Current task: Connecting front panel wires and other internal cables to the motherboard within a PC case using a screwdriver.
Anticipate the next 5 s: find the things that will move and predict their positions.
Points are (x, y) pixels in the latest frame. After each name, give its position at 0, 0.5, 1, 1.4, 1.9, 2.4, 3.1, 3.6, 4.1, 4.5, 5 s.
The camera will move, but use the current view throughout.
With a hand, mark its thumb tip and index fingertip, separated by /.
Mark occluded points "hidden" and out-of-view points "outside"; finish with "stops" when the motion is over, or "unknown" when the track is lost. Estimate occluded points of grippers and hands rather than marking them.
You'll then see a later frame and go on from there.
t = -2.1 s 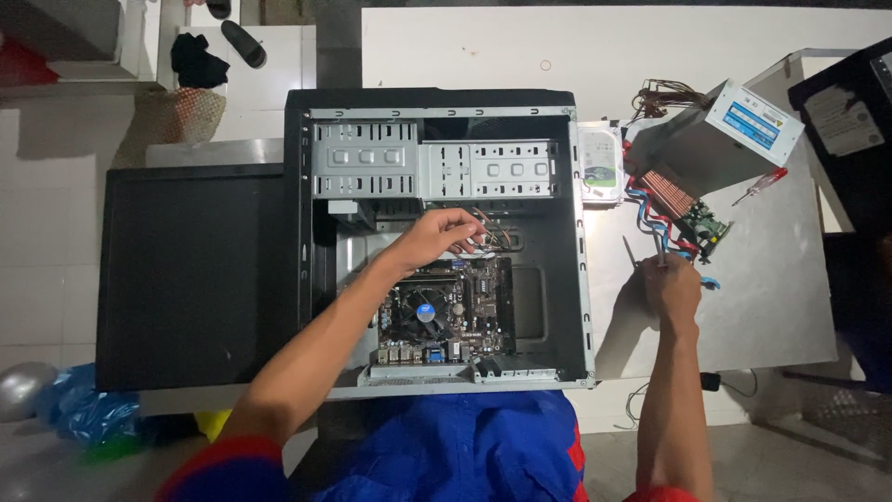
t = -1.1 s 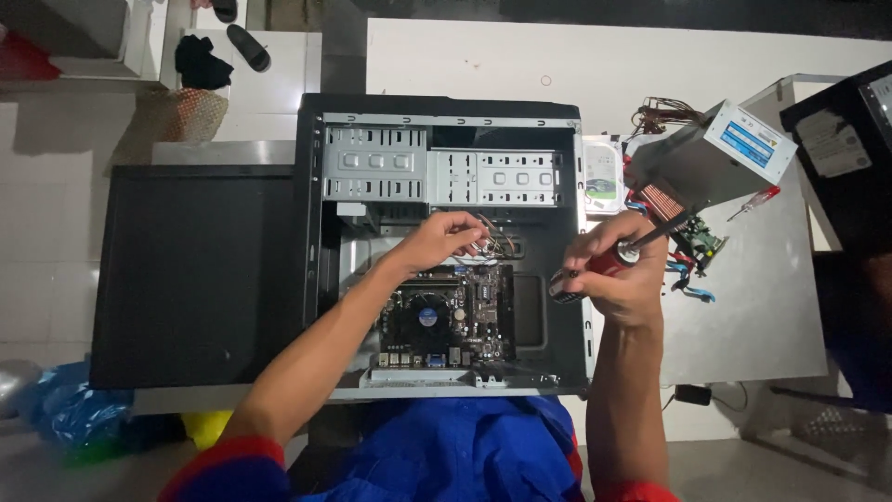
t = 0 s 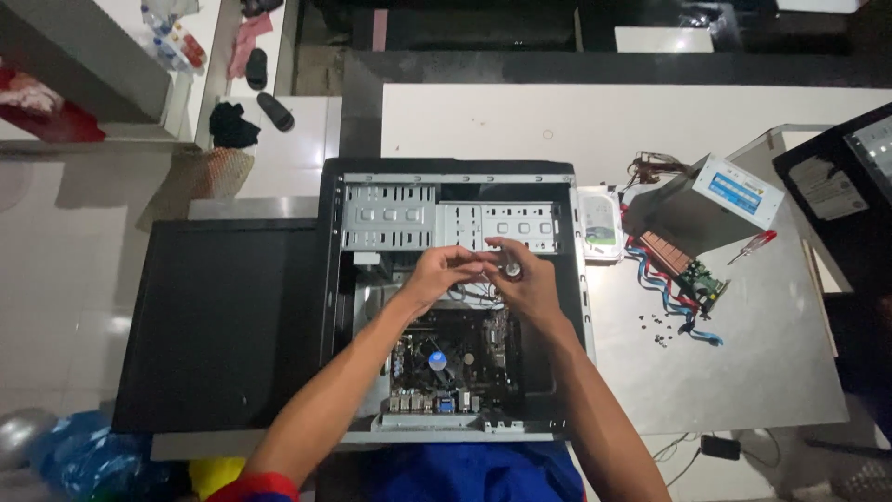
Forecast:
large screwdriver with red and white handle: (511, 269) (505, 270) (488, 262) (484, 263) (480, 266) (485, 268) (483, 268) (485, 270) (480, 270) (472, 263) (472, 261)
left hand: (495, 268)/(491, 267) (485, 262)/(480, 266) (471, 248)/(474, 245) (465, 246)/(469, 245) (461, 251)/(462, 249) (465, 249)/(466, 246) (466, 250)/(466, 246) (471, 254)/(472, 247) (475, 259)/(473, 256) (437, 233)/(438, 229) (416, 222)/(427, 215)
right hand: (481, 266)/(486, 240) (485, 271)/(482, 241) (484, 263)/(484, 265) (483, 265)/(485, 268) (479, 270)/(482, 268) (480, 271)/(484, 266) (478, 269)/(479, 270) (478, 268)/(481, 271) (465, 282)/(475, 277) (466, 293)/(477, 274) (468, 290)/(480, 269)

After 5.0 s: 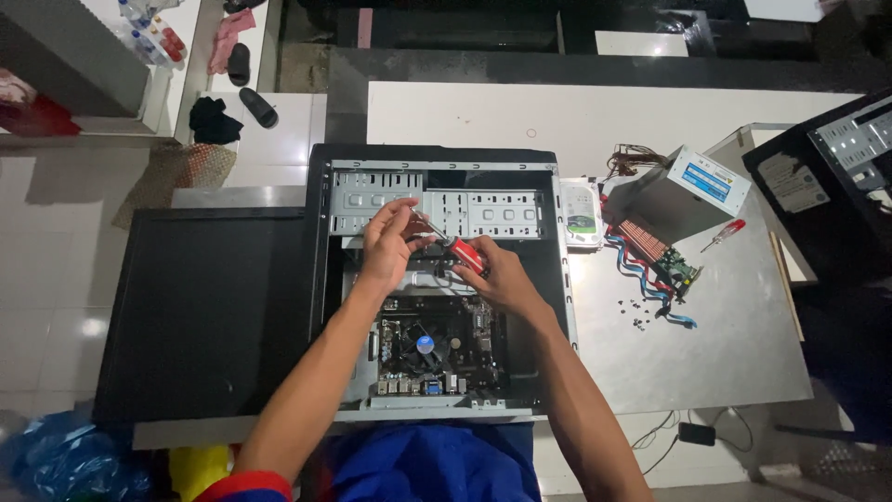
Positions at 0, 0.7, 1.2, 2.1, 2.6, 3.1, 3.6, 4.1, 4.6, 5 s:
large screwdriver with red and white handle: (459, 247) (458, 248) (456, 245) (457, 247) (458, 247) (458, 247) (458, 248) (469, 241) (488, 228) (482, 231)
left hand: (404, 208)/(415, 202) (408, 209)/(416, 207) (408, 209)/(416, 205) (408, 209)/(413, 203) (409, 209)/(414, 206) (408, 208)/(414, 205) (408, 209)/(414, 204) (414, 212)/(426, 202) (441, 224)/(461, 225) (459, 233)/(469, 229)
right hand: (455, 275)/(467, 254) (455, 270)/(464, 254) (455, 268)/(463, 253) (455, 267)/(463, 254) (454, 267)/(463, 251) (454, 266)/(464, 251) (455, 267)/(464, 250) (458, 261)/(471, 244) (478, 245)/(489, 232) (475, 248)/(486, 234)

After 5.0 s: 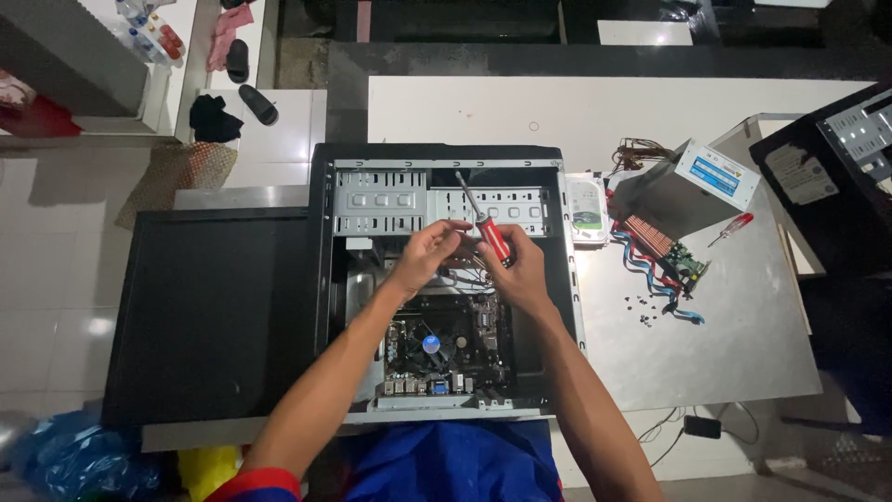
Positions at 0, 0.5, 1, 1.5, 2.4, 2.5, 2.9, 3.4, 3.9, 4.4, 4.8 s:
large screwdriver with red and white handle: (488, 229) (474, 237) (469, 239) (468, 241) (544, 259) (560, 284) (554, 332) (534, 359) (527, 370) stops
left hand: (464, 233)/(475, 228) (473, 240)/(470, 233) (470, 239)/(464, 234) (466, 239)/(465, 233) (477, 267)/(480, 259) (479, 274)/(480, 269) (474, 303)/(474, 295) (472, 311)/(469, 297) stops
right hand: (481, 246)/(491, 232) (469, 253)/(479, 240) (465, 258)/(471, 243) (463, 257)/(469, 245) (553, 279)/(568, 254) (570, 303)/(587, 281) (560, 349)/(570, 323) (540, 379)/(543, 351) (527, 388)/(528, 366) stops

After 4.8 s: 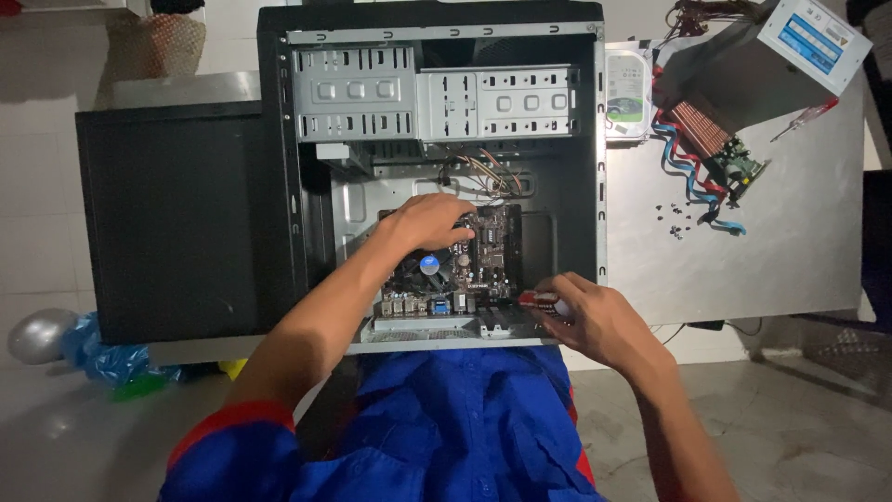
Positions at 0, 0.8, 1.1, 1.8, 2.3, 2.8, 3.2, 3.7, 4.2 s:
large screwdriver with red and white handle: (535, 300) (534, 299) (523, 303) (524, 310) (527, 311) (521, 315) stops
left hand: (473, 232)/(470, 210) (472, 232)/(472, 211) (473, 231)/(470, 211) (496, 270)/(508, 245) (513, 322)/(516, 304) (520, 331)/(541, 305) (517, 340)/(550, 311) (517, 341)/(544, 317) (509, 322)/(538, 310)
right hand: (541, 322)/(539, 292) (536, 320)/(535, 292) (532, 332)/(529, 313) (517, 325)/(534, 306) (518, 329)/(534, 300) (516, 317)/(546, 314) (524, 340)/(525, 307) (533, 340)/(514, 322) (530, 349)/(508, 337)

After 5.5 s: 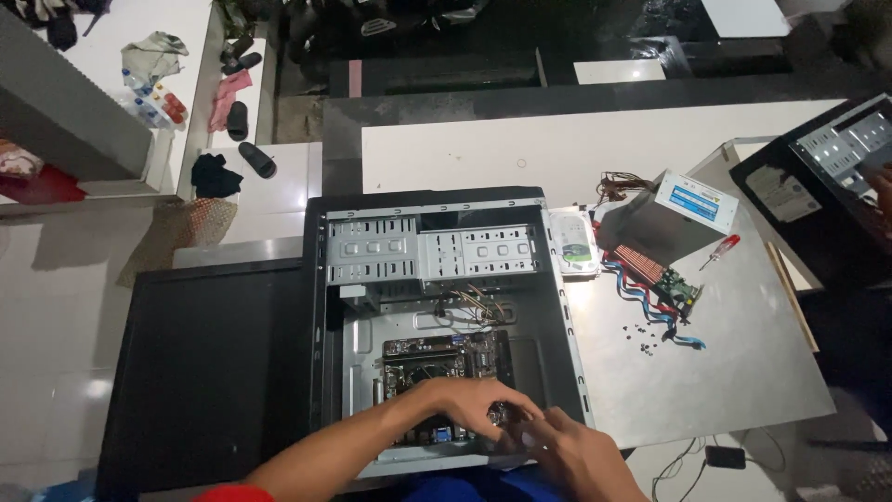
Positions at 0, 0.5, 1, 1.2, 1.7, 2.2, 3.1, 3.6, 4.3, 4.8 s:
left hand: (505, 438)/(542, 418) (509, 435)/(537, 424) (506, 430)/(538, 423) (515, 448)/(540, 418) (511, 440)/(536, 423) (500, 429)/(517, 413) (483, 404)/(491, 372) (484, 404)/(491, 374) (485, 403)/(491, 373) (483, 400)/(487, 367)
right hand: (529, 449)/(514, 414) (526, 457)/(503, 427) (529, 456)/(510, 430) (524, 451)/(522, 403) (535, 451)/(520, 415) (536, 443)/(529, 428) (523, 443)/(526, 428) (535, 441)/(536, 426) (526, 444)/(534, 430) (527, 443)/(541, 431)

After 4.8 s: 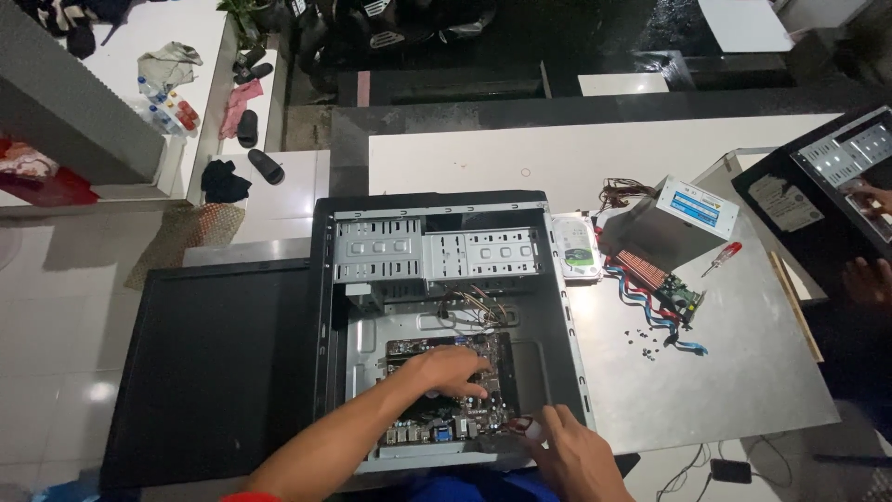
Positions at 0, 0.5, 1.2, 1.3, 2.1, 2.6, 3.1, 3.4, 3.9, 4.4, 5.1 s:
right hand: (527, 441)/(541, 430) (527, 442)/(537, 428) (521, 441)/(542, 429) (521, 439)/(542, 425) (528, 448)/(528, 418) (524, 444)/(527, 419) (522, 450)/(526, 425) (521, 448)/(526, 424) (524, 444)/(527, 418) (519, 442)/(527, 415) (516, 431)/(527, 400)

